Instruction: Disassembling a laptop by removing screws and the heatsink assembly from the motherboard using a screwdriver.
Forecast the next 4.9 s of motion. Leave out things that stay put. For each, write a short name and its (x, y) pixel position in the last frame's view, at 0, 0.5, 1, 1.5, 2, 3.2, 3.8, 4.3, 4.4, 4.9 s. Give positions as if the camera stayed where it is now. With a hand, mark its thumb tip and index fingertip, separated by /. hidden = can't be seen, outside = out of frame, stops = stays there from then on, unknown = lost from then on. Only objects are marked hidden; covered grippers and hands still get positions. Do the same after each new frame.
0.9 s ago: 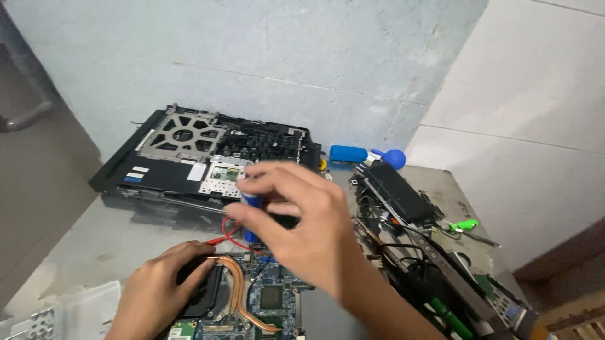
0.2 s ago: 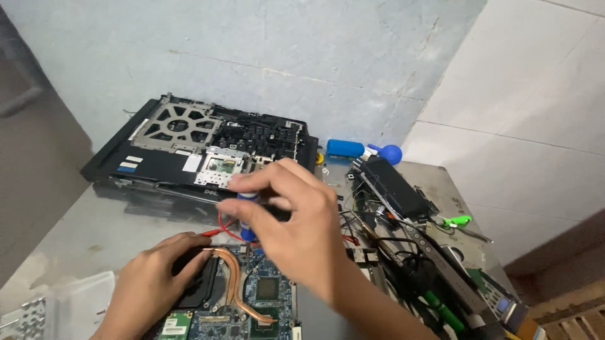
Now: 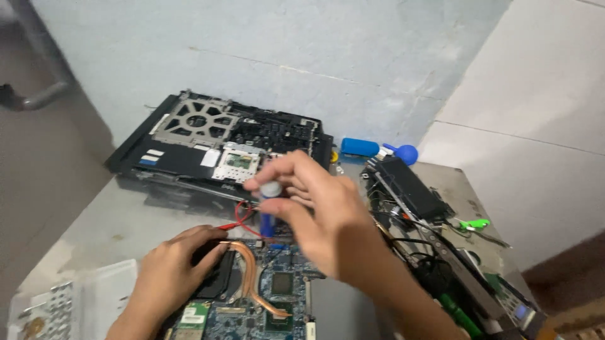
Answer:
blue and gray screwdriver: (268, 222) (265, 220) (264, 216) (257, 221) (255, 220) (253, 223) (258, 221) (259, 221) (263, 220) (258, 230)
right hand: (271, 209)/(258, 178) (289, 195)/(271, 178) (285, 195)/(272, 171) (270, 201)/(252, 176) (275, 198)/(259, 179) (249, 204)/(249, 182) (248, 200)/(260, 184) (244, 201)/(259, 179) (249, 198)/(267, 181) (235, 211)/(251, 194)

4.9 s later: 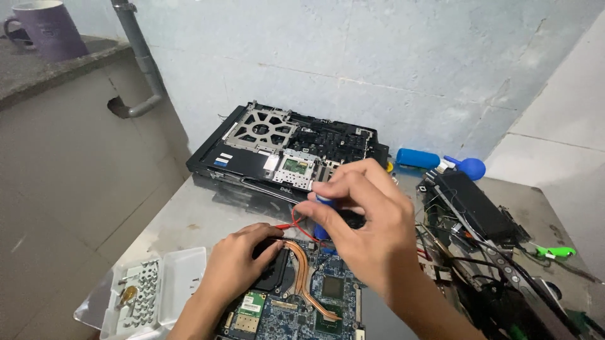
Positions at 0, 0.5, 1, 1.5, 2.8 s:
blue and gray screwdriver: (321, 229) (324, 219) (314, 258) (311, 259) (314, 254)
right hand: (302, 210)/(317, 196) (320, 203)/(322, 185) (315, 239)/(313, 213) (312, 236)/(312, 215) (314, 234)/(317, 209)

